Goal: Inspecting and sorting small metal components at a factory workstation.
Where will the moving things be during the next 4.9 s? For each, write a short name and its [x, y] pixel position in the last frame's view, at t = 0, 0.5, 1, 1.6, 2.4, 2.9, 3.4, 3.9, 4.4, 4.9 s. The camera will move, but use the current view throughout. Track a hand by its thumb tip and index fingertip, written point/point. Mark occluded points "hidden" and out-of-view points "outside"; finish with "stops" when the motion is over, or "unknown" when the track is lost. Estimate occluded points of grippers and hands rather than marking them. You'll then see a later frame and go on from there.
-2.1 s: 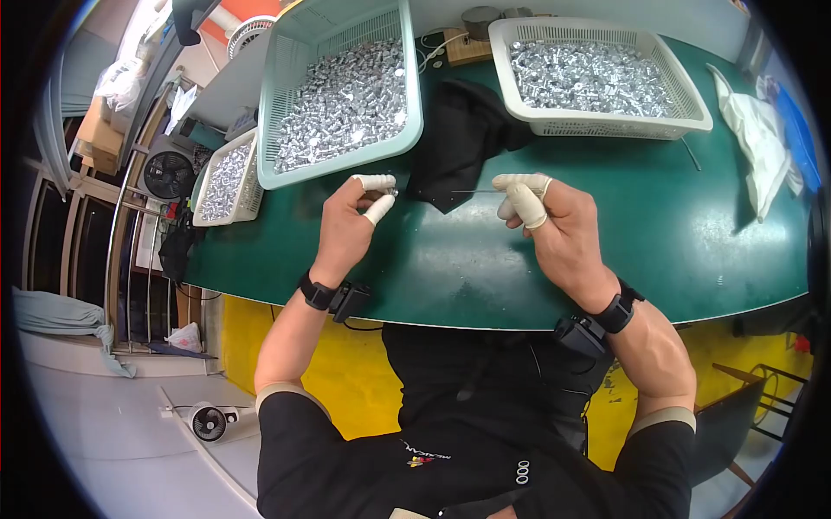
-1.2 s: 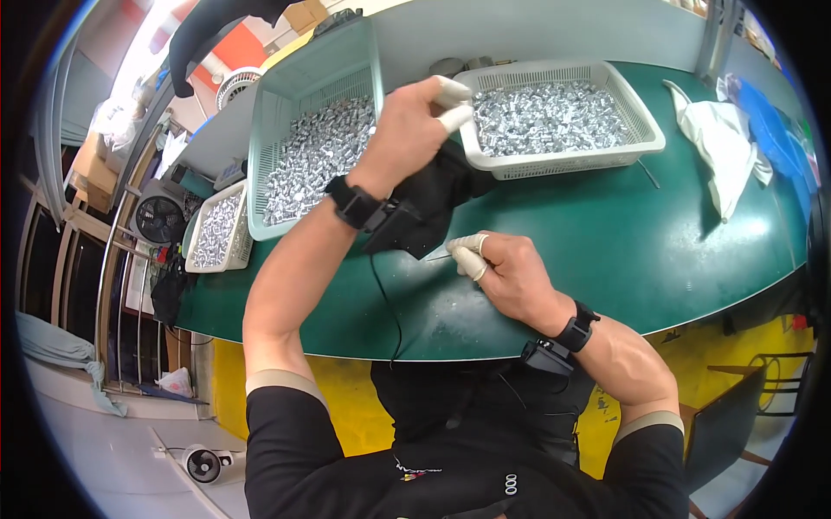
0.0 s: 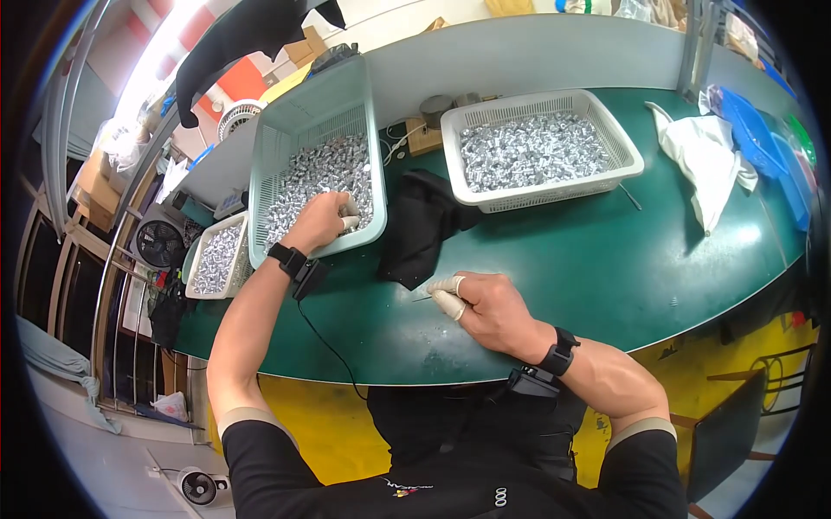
thin metal needle file: [427, 297] [432, 290] [442, 269] [439, 279] [437, 290] [439, 286] [434, 286] [437, 284] [445, 262] [429, 283]
small silver metal component: hidden hidden [407, 276] [416, 284] [429, 295] [427, 293] [427, 290] [422, 289] [404, 275] [407, 279]
left hand: [354, 221]/[350, 216] [347, 210]/[346, 199] [408, 288]/[407, 268] [415, 295]/[412, 276] [428, 306]/[431, 289] [423, 301]/[426, 284] [420, 297]/[424, 283] [417, 296]/[418, 282] [403, 282]/[401, 269] unknown
right hand: [439, 298]/[436, 292] [447, 287]/[440, 281] [466, 269]/[451, 262] [458, 281]/[448, 273] [446, 295]/[438, 283] [452, 283]/[442, 273] [450, 286]/[435, 279] [448, 286]/[431, 282] [480, 253]/[461, 252] [454, 289]/[442, 282]

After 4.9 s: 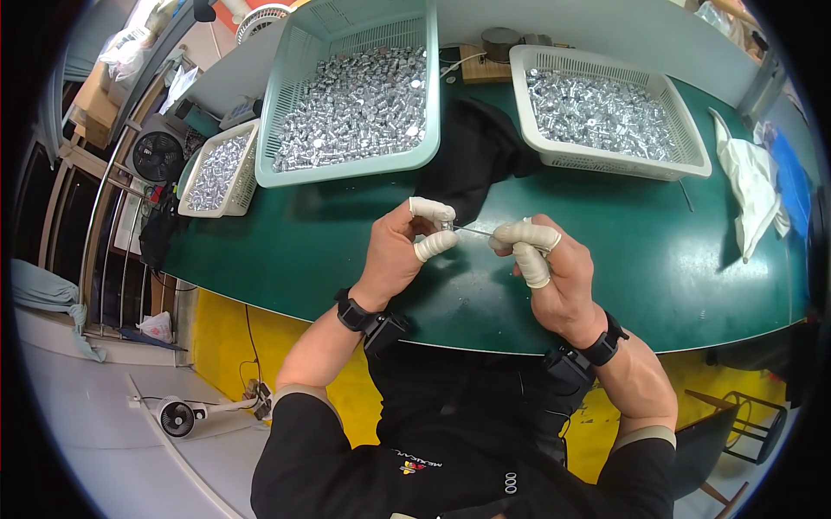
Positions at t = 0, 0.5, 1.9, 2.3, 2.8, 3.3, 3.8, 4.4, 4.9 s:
thin metal needle file: [486, 234] [483, 234] [490, 235] [494, 235] [505, 225] [487, 244] [500, 237] [502, 244] [486, 256]
small silver metal component: [448, 220] [452, 226] [466, 235] [465, 234] [428, 213] [386, 222] [429, 229] [446, 239] [446, 236]
right hand: [515, 247]/[502, 235] [514, 248]/[499, 237] [504, 240]/[488, 227] [508, 242]/[505, 229] [525, 226]/[521, 220] [508, 241]/[505, 234] [520, 239]/[517, 230] [517, 249]/[516, 236] [499, 271]/[500, 260]

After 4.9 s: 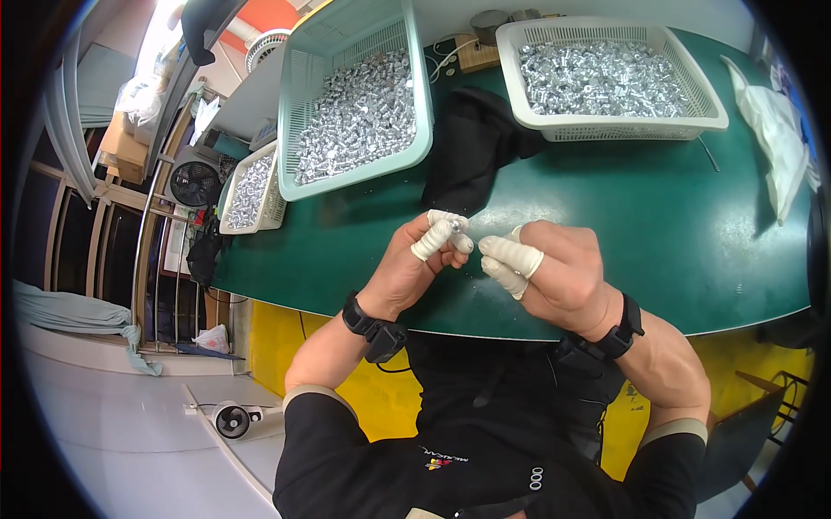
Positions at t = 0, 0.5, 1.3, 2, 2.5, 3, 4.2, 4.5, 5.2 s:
thin metal needle file: [476, 243] [482, 229] [483, 228] [479, 237] [496, 212] [493, 217] [492, 223] [489, 227] [496, 217]
small silver metal component: hidden hidden hidden hidden [448, 186] [460, 212] [463, 220] [466, 222] [471, 222]
right hand: [494, 256]/[489, 245] [498, 245]/[493, 233] [502, 231]/[498, 220] [498, 240]/[494, 230] [520, 222]/[513, 209] [521, 227]/[510, 214] [513, 233]/[511, 216] [512, 235]/[503, 222] [519, 212]/[501, 207]

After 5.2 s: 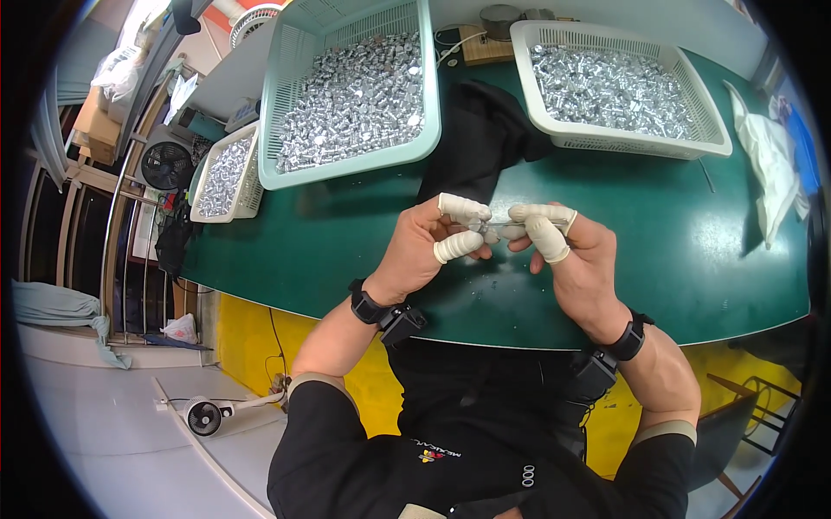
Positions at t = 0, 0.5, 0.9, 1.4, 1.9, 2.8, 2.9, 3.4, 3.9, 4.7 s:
thin metal needle file: [509, 224] [519, 211] [520, 199] [509, 222] [503, 228] [502, 224] [502, 225] [508, 217] [513, 208] [513, 209]
small silver metal component: [476, 226] [472, 218] [461, 206] [464, 211] [464, 212] [476, 218] [480, 222] [471, 216] stops
left hand: [478, 237]/[481, 214] [471, 228]/[477, 210] [463, 215]/[468, 194] [469, 221]/[462, 196] [473, 227]/[465, 201] [472, 230]/[472, 212] [475, 231]/[472, 211] [469, 224]/[465, 208] [470, 221]/[465, 203] [475, 223]/[468, 203]
right hand: [535, 221]/[513, 214] [550, 207]/[526, 201] [554, 200]/[527, 197] [539, 234]/[524, 216] [528, 240]/[516, 226] [528, 230]/[511, 217] [518, 234]/[505, 218] [527, 224]/[522, 210] [528, 208]/[522, 211] [533, 197]/[525, 200]

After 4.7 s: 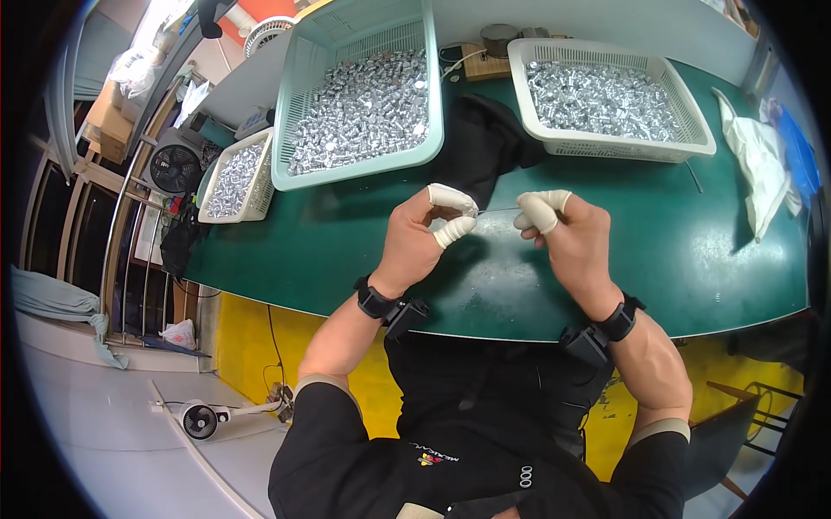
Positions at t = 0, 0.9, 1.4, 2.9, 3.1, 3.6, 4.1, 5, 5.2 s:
thin metal needle file: [509, 209] [492, 233] [495, 237] [509, 212] [508, 215] [508, 215] [507, 215] [524, 197] [513, 209]
small silver metal component: [471, 214] [463, 167] hidden hidden hidden hidden hidden hidden hidden
left hand: [474, 222]/[467, 204] [456, 176]/[457, 161] [435, 82]/[438, 74] [458, 223]/[457, 211] unknown
right hand: [527, 196]/[520, 201] [518, 213]/[515, 225] [505, 226]/[506, 235] [542, 211]/[530, 202] [535, 215]/[528, 205] [535, 215]/[531, 204] [530, 220]/[527, 207] [562, 189]/[547, 192] [549, 201]/[539, 201]

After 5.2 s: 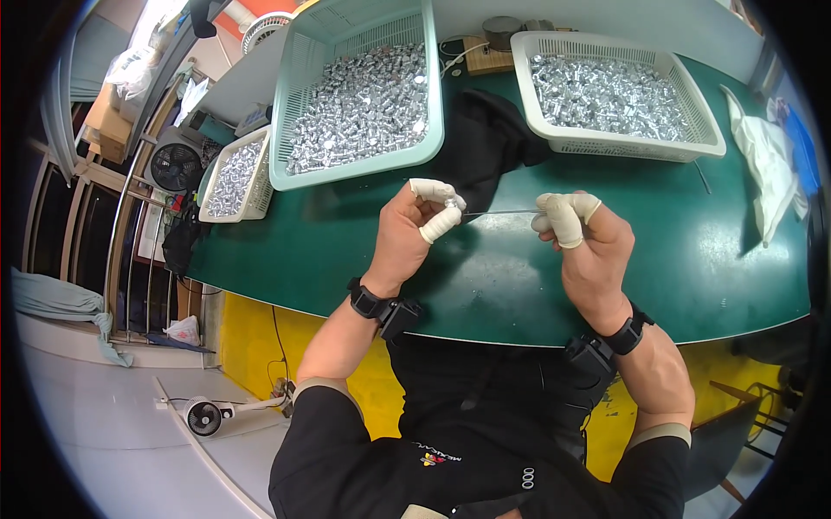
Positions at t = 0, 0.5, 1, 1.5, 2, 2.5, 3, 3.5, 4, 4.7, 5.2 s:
thin metal needle file: [514, 211] [510, 220] [509, 224] [511, 223] [505, 221] [501, 216] [500, 214] [497, 219] [500, 220] [500, 223] [506, 211]
small silver metal component: [454, 205] [462, 216] [461, 215] [466, 211] [475, 224] [468, 221] [465, 216] [466, 223] [468, 226] [473, 227] [412, 208]
left hand: [458, 213]/[451, 198] [469, 230]/[457, 207] [469, 229]/[458, 207] [463, 219]/[459, 200] [474, 234]/[469, 219] [468, 226]/[465, 214] [465, 222]/[461, 209] [465, 227]/[461, 215] [466, 234]/[465, 218] [471, 235]/[468, 222] [409, 216]/[409, 203]
right hand: [553, 203]/[542, 203] [535, 218]/[531, 213] [529, 225]/[532, 215] [526, 232]/[528, 218] [521, 219]/[516, 215] [525, 212]/[519, 199] [523, 208]/[524, 211] [516, 220]/[518, 219] [515, 222]/[513, 214] [517, 218]/[523, 223] [539, 199]/[536, 211]

